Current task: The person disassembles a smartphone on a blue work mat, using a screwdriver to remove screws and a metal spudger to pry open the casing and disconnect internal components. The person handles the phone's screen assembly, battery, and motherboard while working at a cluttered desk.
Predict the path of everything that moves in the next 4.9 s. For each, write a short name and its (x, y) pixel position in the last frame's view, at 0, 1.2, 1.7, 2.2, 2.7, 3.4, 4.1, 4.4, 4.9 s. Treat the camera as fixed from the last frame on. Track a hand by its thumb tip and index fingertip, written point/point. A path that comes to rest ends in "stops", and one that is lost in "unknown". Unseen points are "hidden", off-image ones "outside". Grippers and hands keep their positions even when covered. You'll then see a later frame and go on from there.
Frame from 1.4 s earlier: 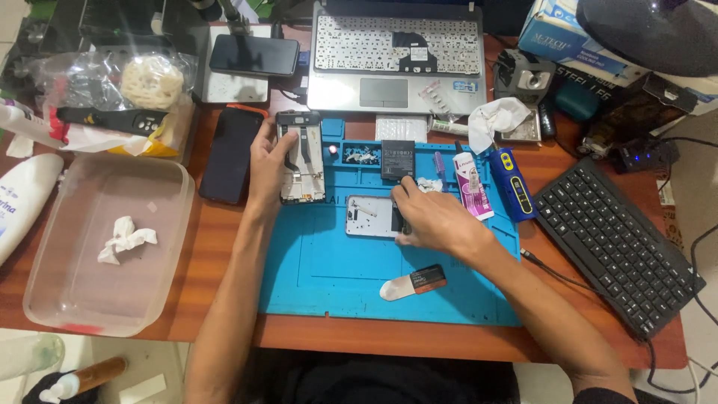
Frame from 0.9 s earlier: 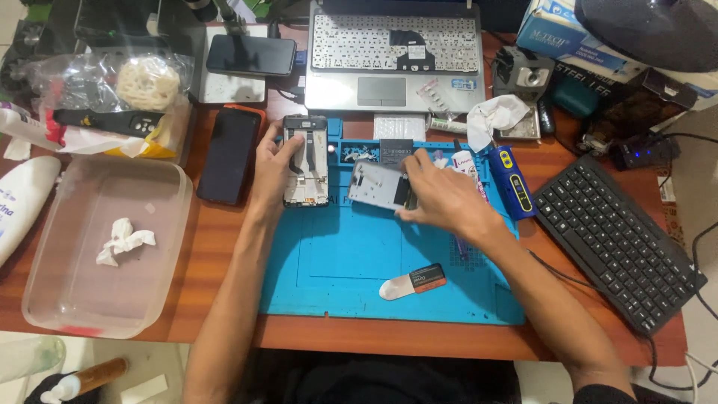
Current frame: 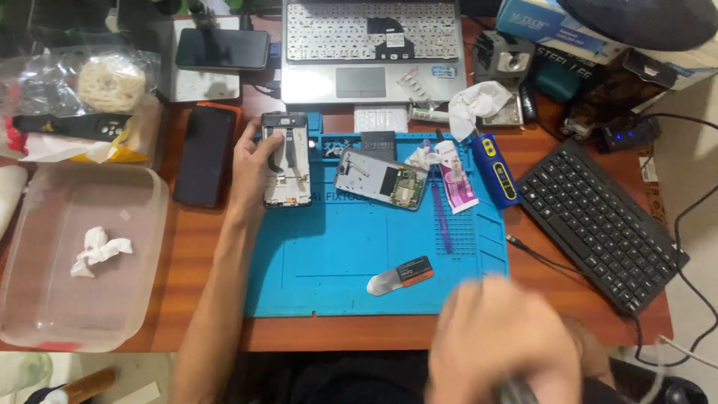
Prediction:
phone screen assembly with flex cables: (286, 159) (293, 163) (292, 161) (293, 163) (301, 169) (330, 191) stops
precision screwdriver: (516, 392) hidden (391, 154) (371, 168) (377, 161) (411, 134) (399, 142) (396, 146) (394, 146)
left hand: (281, 134)/(276, 129) (289, 139)/(286, 122) (288, 139)/(285, 115) (288, 138)/(274, 102) (296, 138)/(305, 115) (352, 176)/(351, 154) (352, 178)/(353, 167) (354, 178)/(354, 164) (356, 179)/(353, 175)
right hand: (506, 366)/(505, 340) outside/(418, 393) (381, 161)/(370, 144) (369, 170)/(371, 163) (378, 163)/(376, 154) (421, 125)/(428, 117) (407, 130)/(413, 124) (402, 138)/(409, 129) (400, 142)/(405, 131)

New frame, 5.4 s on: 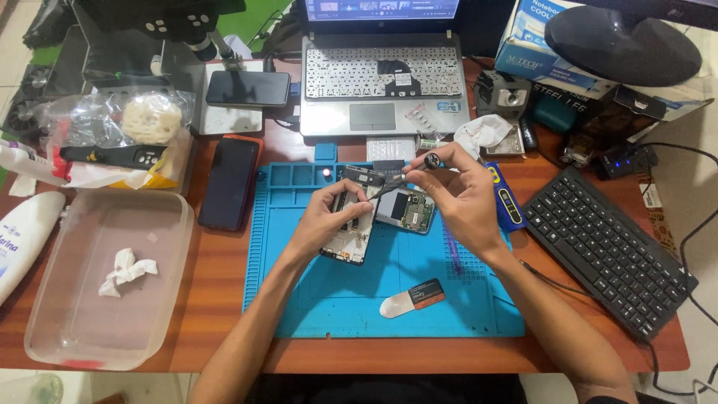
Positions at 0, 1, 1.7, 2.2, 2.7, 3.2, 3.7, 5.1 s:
phone screen assembly with flex cables: (351, 215) (355, 220) (364, 229) (363, 229) (365, 228) (361, 227) (362, 227) (308, 189)
precision screwdriver: (405, 177) (413, 171) (401, 186) (398, 193) (395, 184) (397, 186) (400, 186) (388, 178)
left hand: (373, 209)/(368, 203) (375, 210)/(359, 153) (380, 214)/(382, 189) (378, 215)/(381, 194) (377, 211)/(378, 189) (372, 208)/(372, 187) (373, 208)/(373, 187) (315, 171)/(307, 153)
right hand: (408, 173)/(411, 163) (419, 167)/(424, 153) (405, 191)/(413, 172) (388, 201)/(411, 190) (392, 186)/(401, 178) (399, 181)/(406, 175) (395, 189)/(409, 179) (388, 191)/(382, 179)

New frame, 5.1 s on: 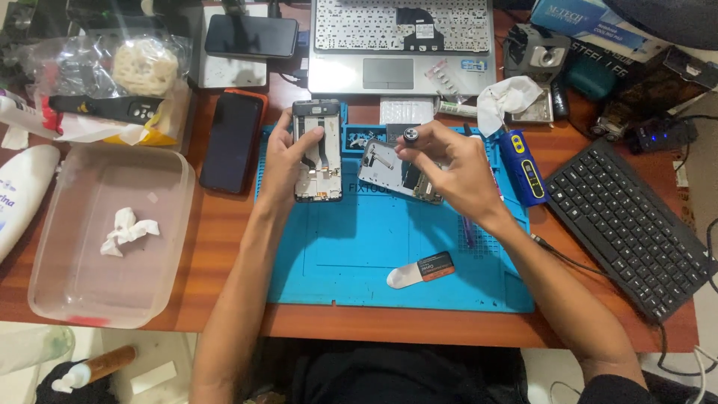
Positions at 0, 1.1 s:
phone screen assembly with flex cables: (317, 151) (355, 182)
precision screwdriver: (405, 143) (427, 141)
left hand: (325, 132)/(317, 111) (380, 171)/(382, 163)
right hand: (405, 157)/(399, 144) (438, 141)/(440, 129)

